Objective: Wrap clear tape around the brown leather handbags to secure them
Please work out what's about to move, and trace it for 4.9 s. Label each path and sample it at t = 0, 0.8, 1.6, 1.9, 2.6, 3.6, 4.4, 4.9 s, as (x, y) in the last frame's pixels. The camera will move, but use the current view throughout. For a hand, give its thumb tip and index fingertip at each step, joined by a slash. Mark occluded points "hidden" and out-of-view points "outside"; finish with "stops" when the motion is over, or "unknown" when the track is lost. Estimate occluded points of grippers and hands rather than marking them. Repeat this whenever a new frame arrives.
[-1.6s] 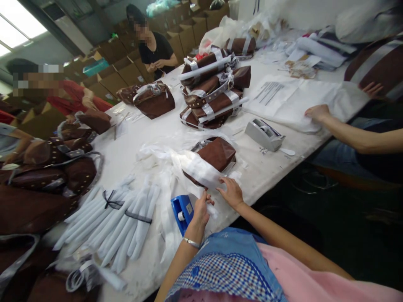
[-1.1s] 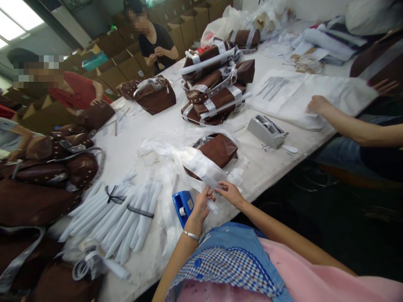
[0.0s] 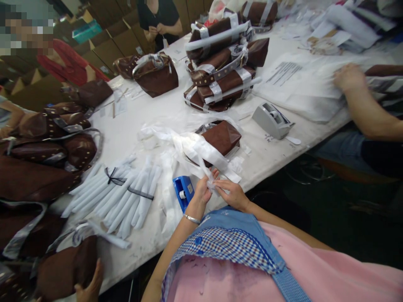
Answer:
left hand: (212, 171)/(210, 168) (209, 168)/(209, 168) (209, 166)/(210, 165) (210, 166)/(209, 164) (208, 173)/(205, 169) (212, 161)/(215, 171) (213, 164)/(213, 167) (209, 161)/(215, 166)
right hand: (216, 188)/(211, 185) (214, 190)/(216, 186) (218, 183)/(216, 183) (223, 183)/(222, 181) (223, 166)/(225, 158) (222, 175)/(217, 174) (223, 172)/(223, 171) (220, 174)/(215, 172)

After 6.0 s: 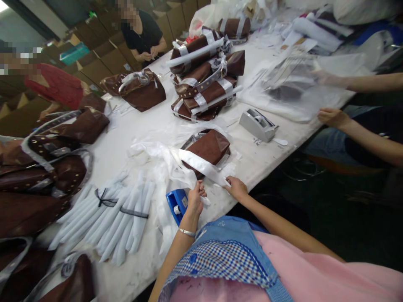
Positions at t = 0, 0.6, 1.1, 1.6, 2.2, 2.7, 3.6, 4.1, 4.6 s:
bunch of white plastic strips: (188, 169) (188, 173) (193, 173) (192, 174) (192, 173) (193, 173) (199, 176) (196, 173) (193, 173)
left hand: (201, 178)/(201, 181) (204, 183)/(205, 186) (207, 184)/(213, 195) (203, 181)/(213, 190) (206, 191)/(206, 187) (204, 191)/(205, 189) (213, 189)/(216, 187) (211, 189)/(209, 195) (204, 189)/(204, 190)
right hand: (225, 186)/(226, 182) (226, 186)/(226, 185) (222, 203)/(209, 195) (220, 205)/(211, 199) (221, 195)/(217, 193) (227, 185)/(227, 184) (226, 201)/(219, 194) (220, 208)/(215, 201) (229, 183)/(228, 183)

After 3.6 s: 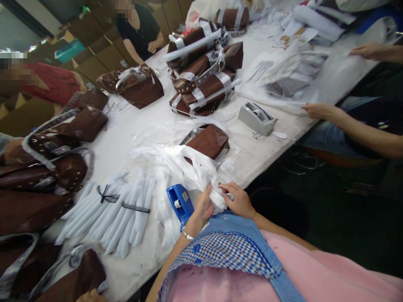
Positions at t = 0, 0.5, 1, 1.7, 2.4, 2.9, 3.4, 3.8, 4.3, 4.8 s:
bunch of white plastic strips: (198, 170) (195, 167) (192, 167) (196, 166) (185, 163) (186, 164) (186, 163) (185, 162) (184, 164) (188, 165)
left hand: (212, 183)/(215, 180) (209, 182)/(208, 188) (203, 182)/(203, 183) (213, 181)/(212, 185) (196, 178)/(196, 177) (196, 176)/(196, 174) (195, 177)/(196, 175) (196, 177)/(197, 175) stops
right hand: (224, 194)/(218, 187) (219, 200)/(214, 194) (228, 177)/(227, 177) (214, 203)/(206, 199) (209, 169)/(211, 168) (212, 176)/(214, 180) (219, 174)/(218, 170) (213, 174)/(213, 170) (213, 169)/(213, 169) unknown

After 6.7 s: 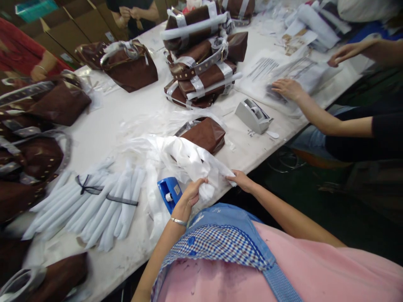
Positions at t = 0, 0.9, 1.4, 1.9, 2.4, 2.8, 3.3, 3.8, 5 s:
left hand: (208, 181)/(208, 179) (208, 177)/(211, 183) (208, 176)/(206, 180) (210, 176)/(209, 177) (210, 177)/(204, 181) (210, 176)/(205, 180) (215, 176)/(213, 183) unknown
right hand: (224, 178)/(224, 174) (208, 186)/(204, 180) (213, 171)/(214, 167) (208, 178)/(209, 180) (225, 173)/(226, 168) (224, 173)/(225, 173) (218, 186)/(212, 183) (222, 166)/(219, 162) (213, 183)/(209, 183)

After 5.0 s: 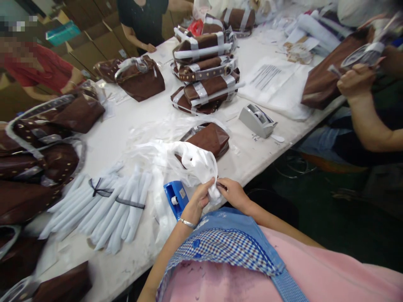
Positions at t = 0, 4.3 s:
right hand: (218, 187)/(214, 187) outside

